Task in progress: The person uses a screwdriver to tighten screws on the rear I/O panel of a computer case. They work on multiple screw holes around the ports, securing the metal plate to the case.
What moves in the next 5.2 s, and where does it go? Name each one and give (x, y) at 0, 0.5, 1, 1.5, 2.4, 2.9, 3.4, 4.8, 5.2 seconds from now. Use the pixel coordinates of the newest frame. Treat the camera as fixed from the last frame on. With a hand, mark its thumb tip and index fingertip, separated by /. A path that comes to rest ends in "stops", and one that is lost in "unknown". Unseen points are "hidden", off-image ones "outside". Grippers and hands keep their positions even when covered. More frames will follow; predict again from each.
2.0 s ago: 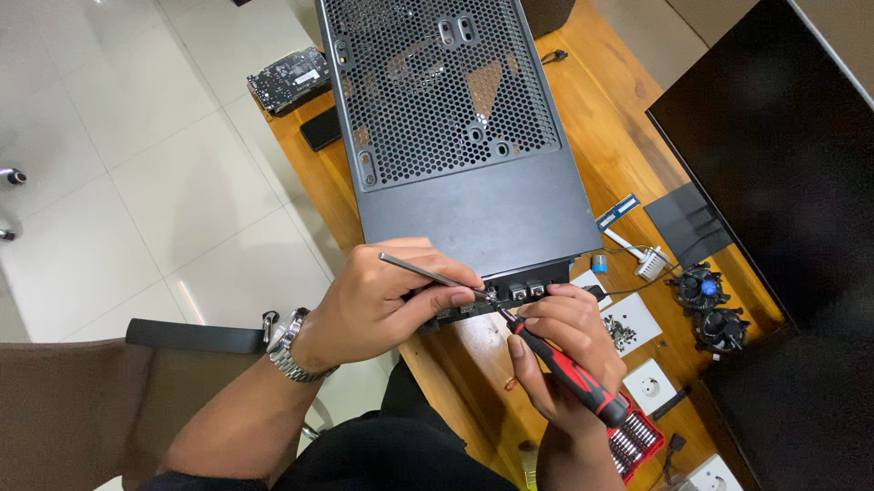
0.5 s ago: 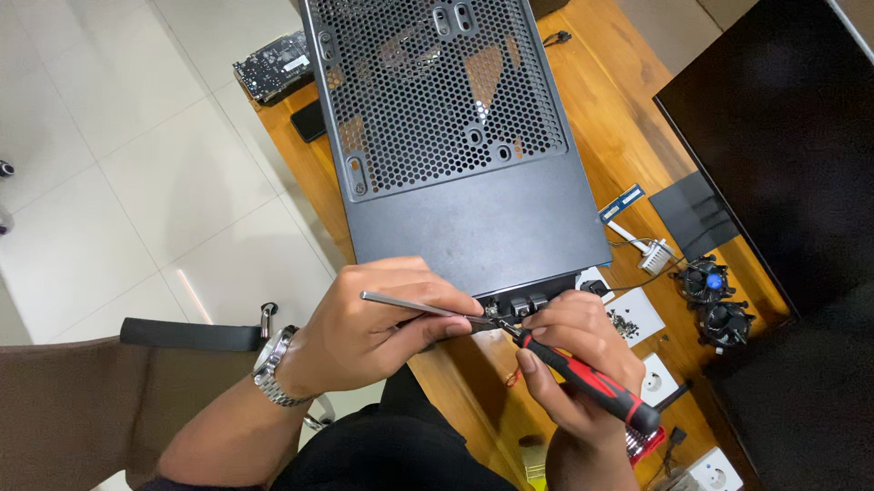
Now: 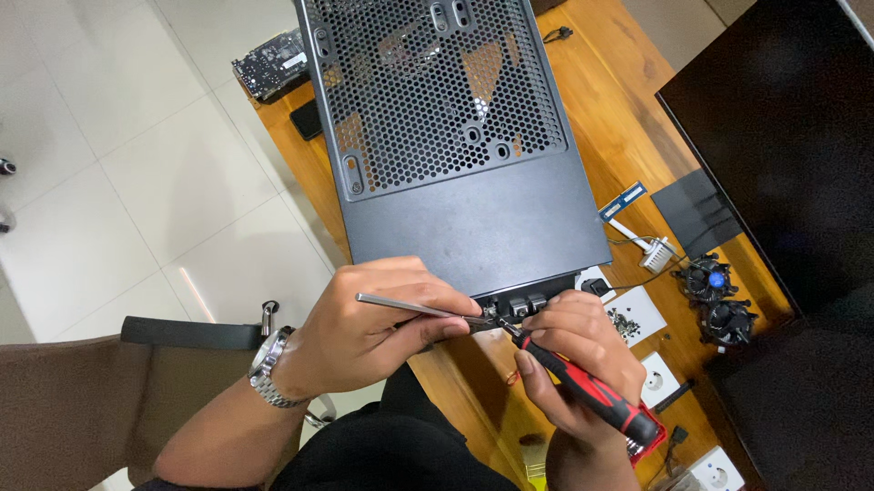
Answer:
left hand: (462, 325)/(472, 312) (464, 325)/(474, 313) (463, 323)/(473, 312) (465, 324)/(475, 312) (466, 319)/(473, 308) (466, 320)/(474, 310) (466, 319)/(473, 308) (470, 295)/(485, 291) (472, 295)/(486, 286)

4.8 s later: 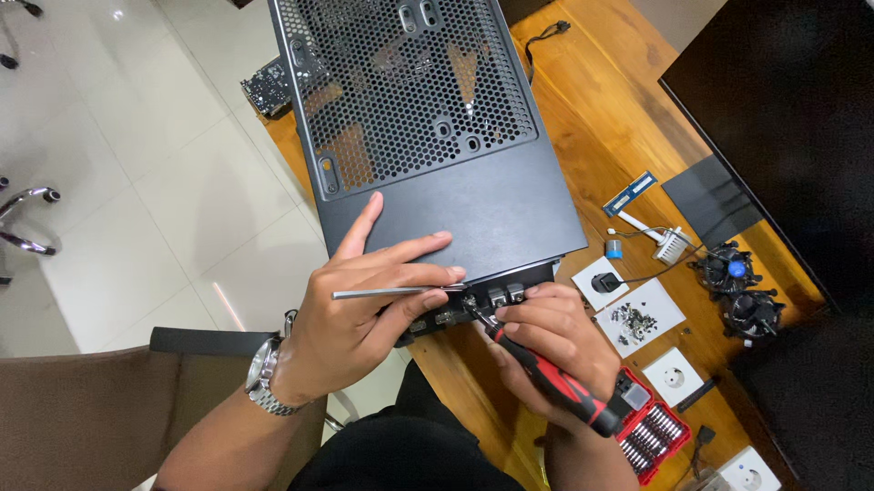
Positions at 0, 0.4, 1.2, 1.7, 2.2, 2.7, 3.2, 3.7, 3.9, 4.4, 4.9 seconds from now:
red and black screwdriver: (546, 370) (555, 357) (558, 353) (554, 342) (552, 341) (552, 352) (551, 356) (541, 353) (555, 358) (527, 342) (552, 339)
thin metal tweezers: (396, 291) (397, 290) (416, 377) (426, 386) stops
left hand: (438, 288)/(451, 284) (440, 289)/(453, 279) (435, 346)/(437, 342) (439, 345)/(439, 343) (436, 343)/(437, 344) (434, 345)/(435, 348) (430, 335)/(429, 349) (429, 340)/(426, 349) (421, 334)/(424, 350) (417, 330)/(424, 350) (416, 330)/(419, 356)
right hand: (495, 345)/(511, 332) (497, 340)/(515, 330) (503, 345)/(513, 331) (494, 329)/(505, 318) (493, 326)/(501, 312) (492, 334)/(504, 327) (489, 331)/(504, 325) (480, 329)/(495, 328) (489, 340)/(505, 333) (470, 325)/(482, 318) (488, 320)/(506, 317)

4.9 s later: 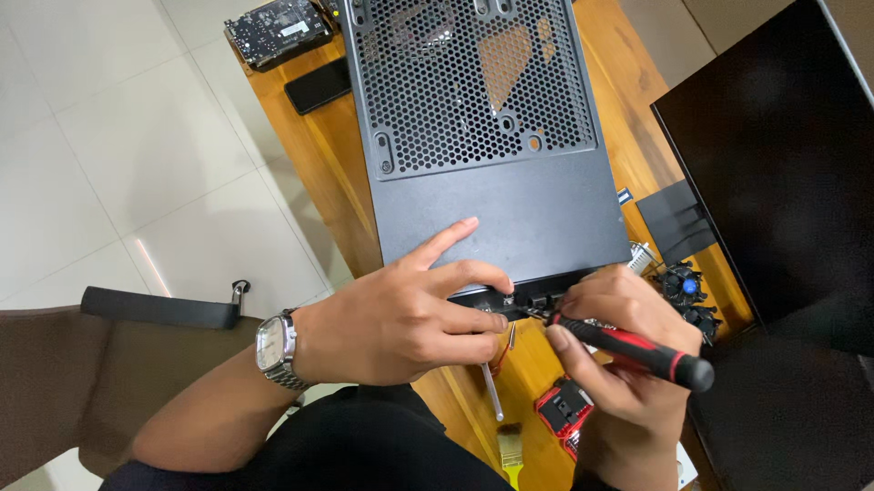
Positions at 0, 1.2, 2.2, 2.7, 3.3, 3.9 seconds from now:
red and black screwdriver: (617, 342) (594, 355) (595, 357) (588, 369) (590, 354) (600, 350)
thin metal tweezers: (489, 379) (487, 382) (488, 380) (491, 373) (499, 358) (507, 347)
left hand: (480, 321)/(475, 347) (485, 332)/(474, 345) (479, 327)/(472, 349) (481, 319)/(479, 340) (493, 331)/(509, 336) (488, 318)/(521, 306)
right hand: (551, 318)/(567, 317) (531, 333)/(544, 324) (534, 335)/(546, 324) (540, 346)/(552, 343) (548, 344)/(558, 333) (549, 345)/(566, 335)

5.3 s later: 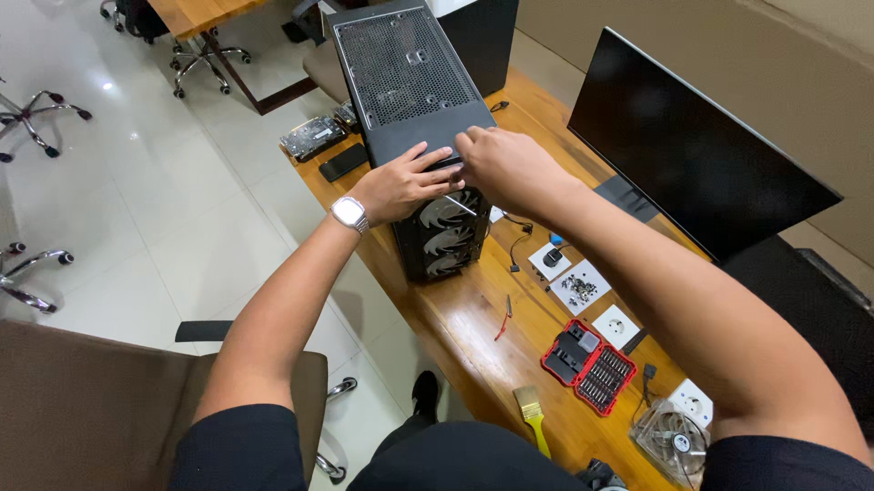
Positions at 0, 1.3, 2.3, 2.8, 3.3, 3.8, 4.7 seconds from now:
right hand: (459, 171)/(476, 159) (465, 162)/(477, 152) (462, 169)/(466, 154) (460, 174)/(458, 153) (459, 158)/(475, 148) (455, 154)/(482, 156) (469, 186)/(488, 171)

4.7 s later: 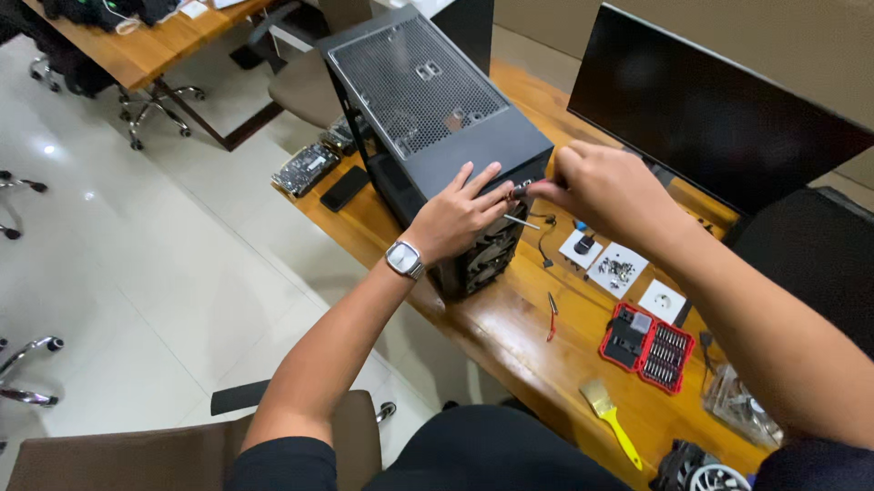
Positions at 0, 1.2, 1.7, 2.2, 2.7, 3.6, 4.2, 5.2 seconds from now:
red and black screwdriver: (533, 188) (616, 199) (562, 198) (562, 193) (560, 194) (559, 194) (558, 197) (536, 226)
thin metal tweezers: (518, 221) (462, 184) (470, 188) stops
left hand: (489, 212)/(509, 203) (493, 182)/(501, 179) (498, 184)/(501, 183) (499, 181)/(504, 178) (499, 177)/(504, 177) (495, 178)/(498, 179) (493, 182)/(498, 181) (497, 188)/(505, 183)
right hand: (541, 202)/(559, 182) (601, 200)/(594, 189) (529, 205)/(533, 189) (528, 196)/(531, 181) (526, 197)/(529, 182) (526, 196)/(531, 183) (525, 201)/(531, 186) (516, 224)/(519, 201)

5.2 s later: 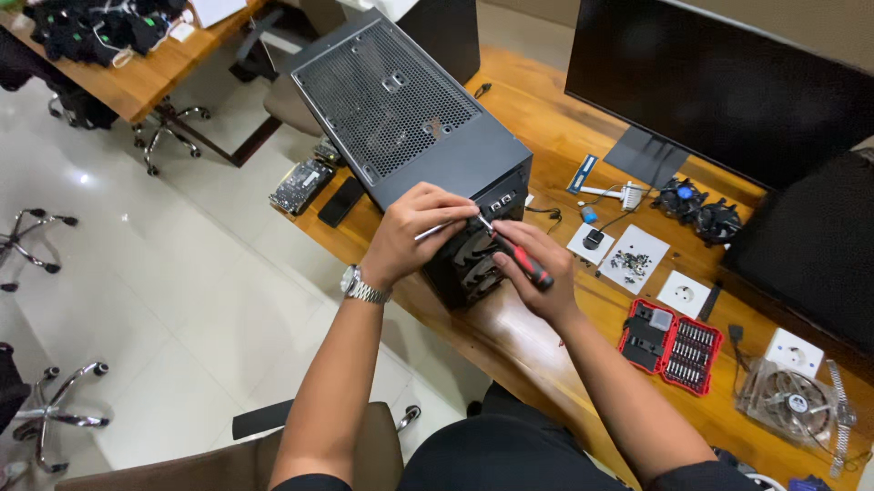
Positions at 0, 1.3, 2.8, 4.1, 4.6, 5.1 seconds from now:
red and black screwdriver: (518, 254) (528, 249) (513, 243) (501, 242) (518, 259) (507, 248)
thin metal tweezers: (440, 226) (446, 250) (463, 274) (461, 276) stops
left hand: (468, 219)/(476, 213) (473, 237)/(478, 229) (490, 249)/(506, 232) stops
right hand: (495, 253)/(496, 227) (522, 258)/(528, 238) (522, 242)/(516, 262) (498, 251)/(513, 260) (515, 270)/(529, 258) (507, 257)/(517, 269)

